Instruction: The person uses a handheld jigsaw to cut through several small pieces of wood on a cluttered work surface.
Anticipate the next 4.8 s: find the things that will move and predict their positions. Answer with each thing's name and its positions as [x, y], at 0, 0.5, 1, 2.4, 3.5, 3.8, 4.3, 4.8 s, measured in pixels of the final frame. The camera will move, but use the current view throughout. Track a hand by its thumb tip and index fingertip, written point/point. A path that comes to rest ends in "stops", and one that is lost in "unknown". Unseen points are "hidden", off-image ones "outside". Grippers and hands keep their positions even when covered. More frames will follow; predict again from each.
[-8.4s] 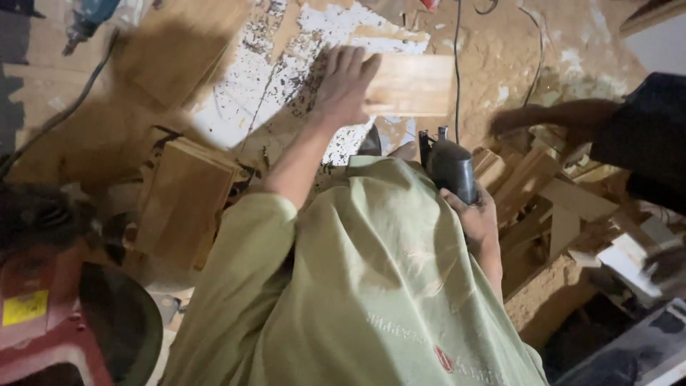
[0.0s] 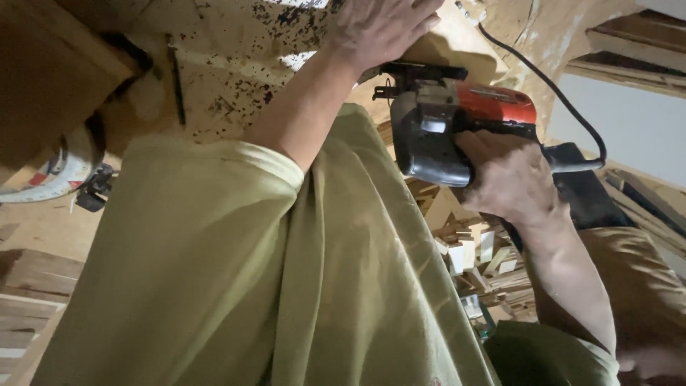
red and black jigsaw: [456, 123] [425, 140] [422, 216] [459, 212] [439, 191] [429, 195] [433, 214] [435, 203]
small wooden board: hidden hidden [451, 55] [317, 115] outside stops
small wooden board: hidden hidden hidden outside outside outside [464, 84] [456, 88]
right hand: [475, 167]/[474, 170] [435, 197]/[446, 201] [406, 240]/[414, 243] [446, 217]/[443, 206] [428, 210]/[430, 202] [418, 207]/[424, 214] [418, 226]/[420, 228] [418, 221]/[421, 221]

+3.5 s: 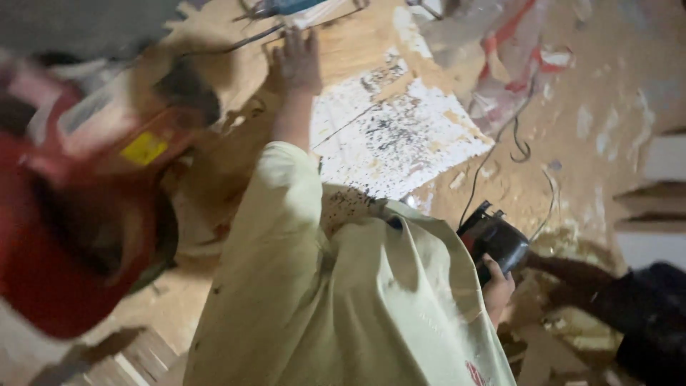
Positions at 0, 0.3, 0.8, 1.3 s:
small wooden board: [332, 48] [361, 62] [481, 159] [477, 164]
left hand: [303, 81]/[312, 25] [347, 92]/[341, 36] [447, 176]/[482, 143] [444, 178]/[472, 150]
right hand: [486, 259]/[487, 257] [477, 257]/[484, 265] stops

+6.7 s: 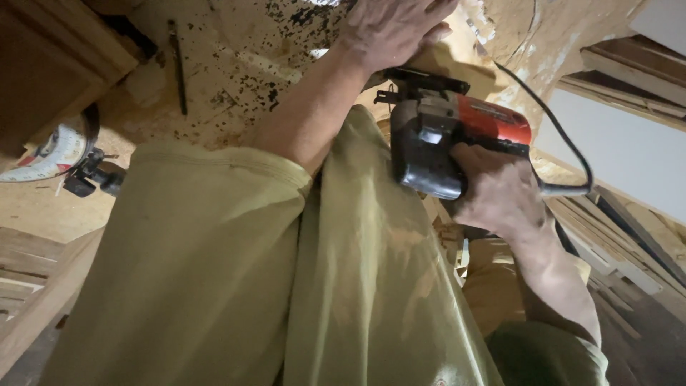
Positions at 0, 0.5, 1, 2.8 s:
red and black jigsaw: [452, 134] [443, 143] [427, 214] [429, 229]
small wooden board: hidden hidden [446, 63] outside
right hand: [464, 183]/[449, 159] [456, 205]/[446, 169] [416, 250]/[425, 248] [421, 243]/[418, 241]

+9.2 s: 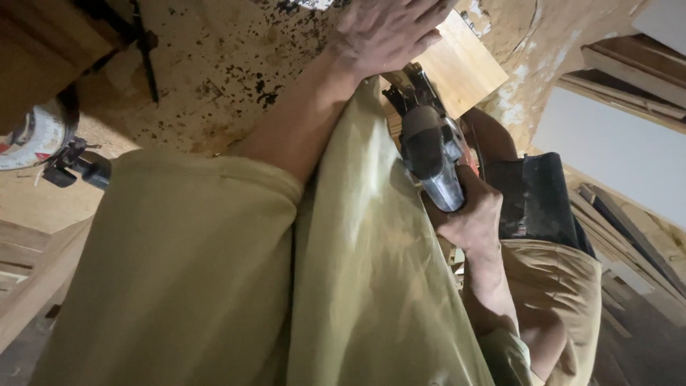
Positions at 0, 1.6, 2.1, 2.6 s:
red and black jigsaw: [431, 145] [444, 141] [448, 139] [444, 134]
right hand: [430, 190]/[449, 189] [451, 192]/[452, 178] [451, 192]/[452, 174] [457, 180]/[445, 159]

